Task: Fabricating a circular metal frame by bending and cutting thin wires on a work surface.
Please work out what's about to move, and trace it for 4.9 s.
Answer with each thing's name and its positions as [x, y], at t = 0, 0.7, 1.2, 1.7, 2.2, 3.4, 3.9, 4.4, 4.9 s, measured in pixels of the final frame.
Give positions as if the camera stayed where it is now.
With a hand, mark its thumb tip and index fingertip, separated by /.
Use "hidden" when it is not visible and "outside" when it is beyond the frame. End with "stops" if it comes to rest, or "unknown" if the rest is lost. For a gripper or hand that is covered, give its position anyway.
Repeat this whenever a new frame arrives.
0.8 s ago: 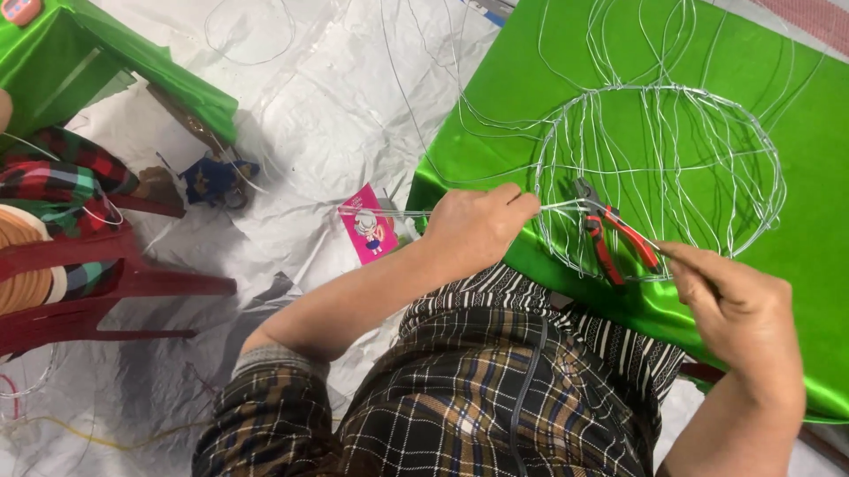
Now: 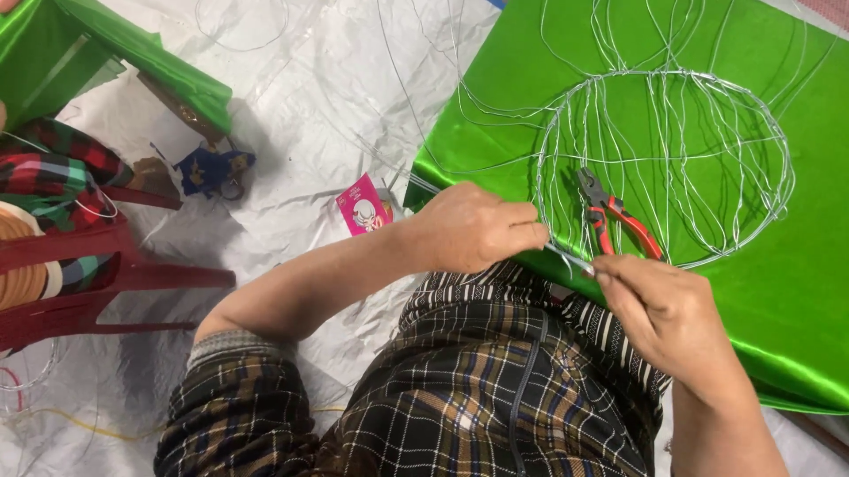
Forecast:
red and black pliers: [604, 208] [612, 211] [786, 268] [604, 249] [600, 241] [597, 249] [573, 254] [492, 271] [506, 283]
bundle of thin silver wires: [520, 231] [503, 209] [503, 192] [515, 203] [517, 216] [518, 226] [492, 239] [397, 272] [374, 246]
left hand: [531, 229]/[530, 235] [505, 209]/[513, 213] [517, 192]/[520, 191] [536, 196]/[531, 200] [544, 208]/[535, 213] [536, 218]/[535, 229] [509, 227]/[512, 237] [427, 251]/[425, 263] [395, 239]/[398, 243]
right hand: [606, 280]/[591, 266] [605, 259]/[631, 226] [714, 345]/[744, 284] [590, 316]/[591, 273] [575, 299]/[583, 267] [571, 284]/[578, 244] [550, 283]/[548, 256] [497, 299]/[492, 283] [510, 318]/[496, 286]

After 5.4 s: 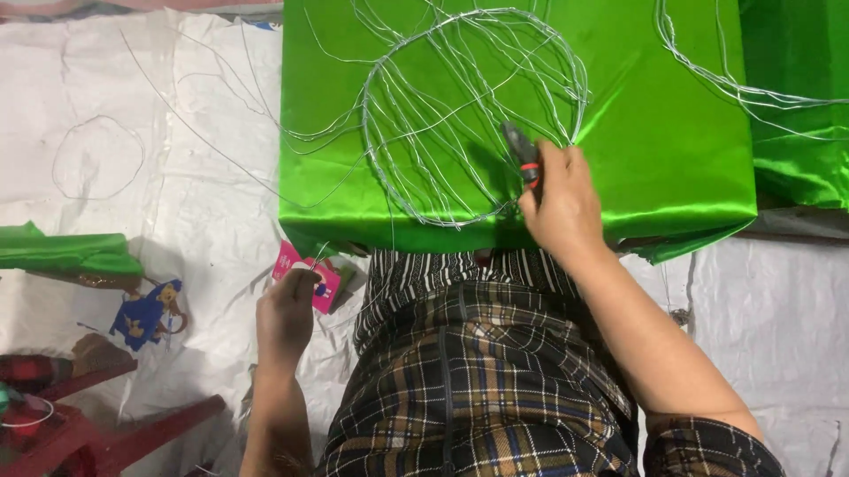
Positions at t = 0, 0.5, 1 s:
red and black pliers: [527, 162] [558, 154] [558, 154]
bundle of thin silver wires: [297, 288] [295, 280] [303, 262]
left hand: [309, 277]/[319, 278] [302, 279]/[311, 275] [306, 263]/[306, 263]
right hand: [530, 191]/[538, 145] [781, 273]/[789, 275] [598, 392]/[602, 393]

